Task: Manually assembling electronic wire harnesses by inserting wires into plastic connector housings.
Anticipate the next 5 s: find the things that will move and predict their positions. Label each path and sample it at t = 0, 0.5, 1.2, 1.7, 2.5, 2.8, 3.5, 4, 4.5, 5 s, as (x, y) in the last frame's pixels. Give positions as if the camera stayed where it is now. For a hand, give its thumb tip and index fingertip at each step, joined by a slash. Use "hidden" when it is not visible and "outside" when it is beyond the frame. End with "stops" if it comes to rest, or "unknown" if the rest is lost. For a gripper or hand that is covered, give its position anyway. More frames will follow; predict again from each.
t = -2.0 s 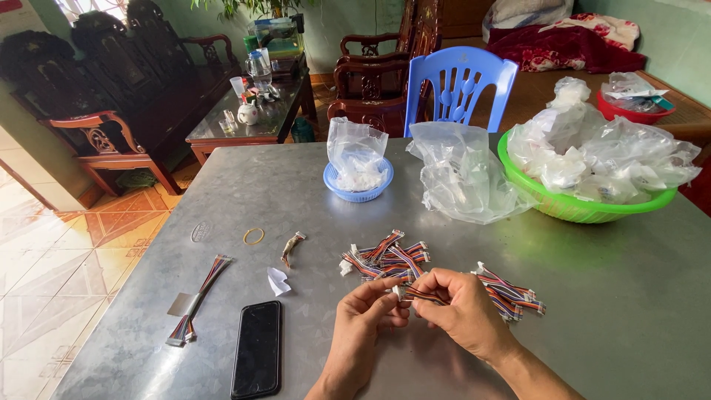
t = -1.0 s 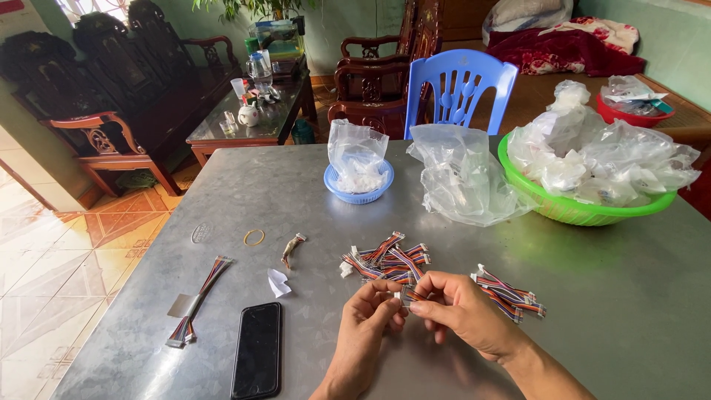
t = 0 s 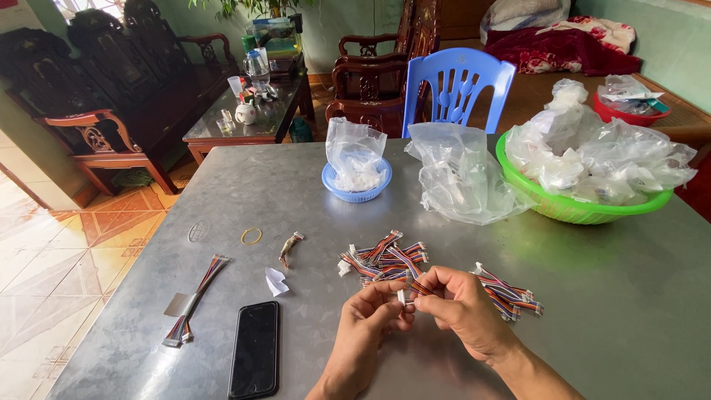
left hand: (399, 304)/(406, 287) (402, 303)/(407, 285) (404, 297)/(404, 302) (399, 304)/(409, 284) (401, 301)/(408, 284) (399, 303)/(408, 287) (403, 297)/(407, 295) (401, 302)/(411, 283) stops

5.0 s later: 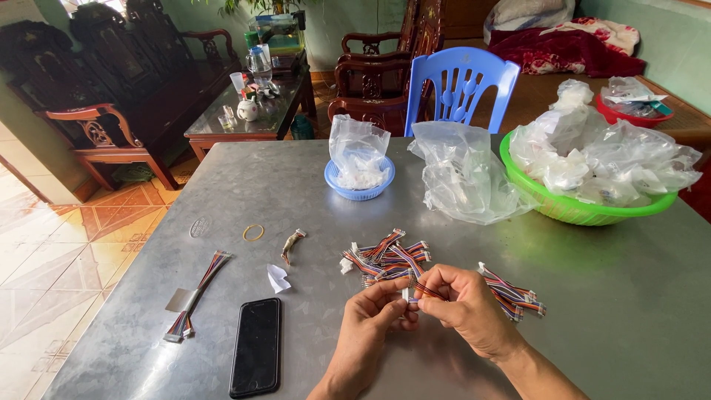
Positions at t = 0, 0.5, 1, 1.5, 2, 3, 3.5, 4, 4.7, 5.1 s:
left hand: (403, 300)/(412, 281) (405, 301)/(412, 282) (407, 302)/(409, 290) (409, 296)/(410, 302) (403, 302)/(410, 286) (402, 301)/(409, 287) (404, 302)/(409, 289) (409, 299)/(409, 297) (402, 302)/(410, 288) (403, 301)/(411, 287)
right hand: (420, 301)/(437, 306) (418, 298)/(424, 303) (417, 299)/(422, 303) (414, 299)/(423, 301) (420, 300)/(429, 304) (417, 300)/(423, 304) (416, 300)/(423, 305) (415, 302)/(421, 308) (419, 302)/(424, 303) (418, 303)/(431, 307)

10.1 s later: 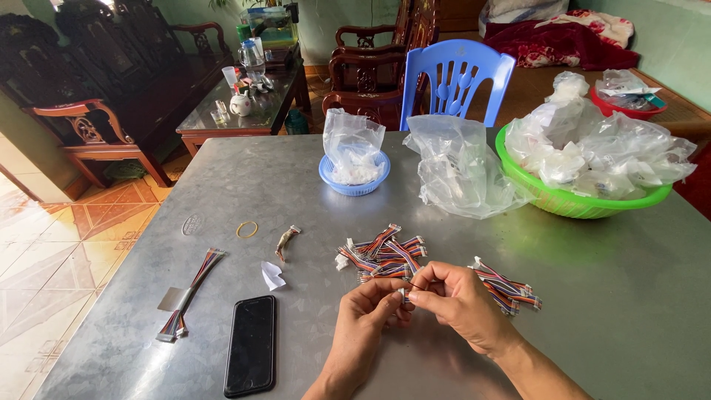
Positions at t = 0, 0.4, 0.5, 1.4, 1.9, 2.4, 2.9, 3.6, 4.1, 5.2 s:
multicolored wire bundle: (418, 292) (416, 292) (416, 292) (415, 298) (415, 299) (463, 273) (500, 270) stops
white plastic connector housing: (402, 294) (403, 293) (403, 293) (403, 295) (403, 296) (442, 269) (457, 263) (479, 256) stops
multicolored wire bundle: (402, 252) (402, 252) (402, 252) (402, 252) (402, 252) (402, 252) (402, 252) (395, 250) (418, 261) (414, 276)
left hand: (400, 293)/(410, 291) (400, 291)/(404, 290) (401, 291)/(403, 292) (400, 292)/(410, 289) (399, 292)/(411, 291) (373, 284)/(379, 263) (371, 303)/(369, 260) (370, 308)/(371, 281) (418, 312)/(418, 310) (409, 301)/(413, 306)
right hand: (410, 294)/(417, 297) (409, 294)/(417, 298) (408, 294)/(416, 296) (413, 297)/(424, 302) (411, 295)/(420, 298) (445, 273)/(456, 281) (429, 276)/(433, 273) (407, 258)/(413, 268) (425, 277)/(418, 266) (404, 294)/(398, 291)

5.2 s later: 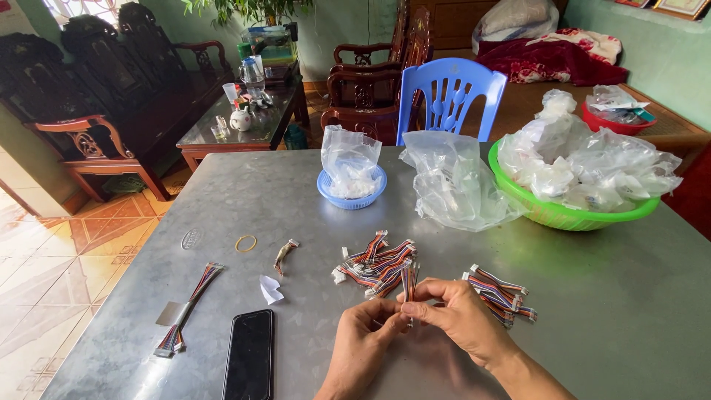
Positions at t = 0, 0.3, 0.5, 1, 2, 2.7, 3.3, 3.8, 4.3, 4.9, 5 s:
multicolored wire bundle: (410, 289) (415, 292) (418, 297) (409, 292) (432, 281) (432, 280) (425, 289) (418, 298) stops
white plastic connector housing: (412, 322) (412, 322) (412, 322) (412, 322) (412, 322) hidden hidden (390, 297) (396, 298) (394, 302) (392, 303)
left hand: (406, 314)/(410, 319) (409, 318)/(409, 327) (413, 323)/(412, 331) (406, 313)/(406, 321) (402, 332)/(417, 310) (397, 328)/(399, 327) (382, 305)/(394, 293) (389, 302)/(394, 289) (392, 303)/(401, 289) (393, 308)/(398, 297) (393, 308)/(398, 298)
right hand: (401, 306)/(394, 304) (402, 301)/(406, 314) (411, 289)/(416, 297) (400, 303)/(413, 313) (423, 277)/(423, 281) (420, 291)/(431, 296) (417, 301)/(426, 304) (413, 308)/(411, 312) (412, 312)/(415, 315) (405, 314)/(412, 318) (406, 308)/(411, 313)

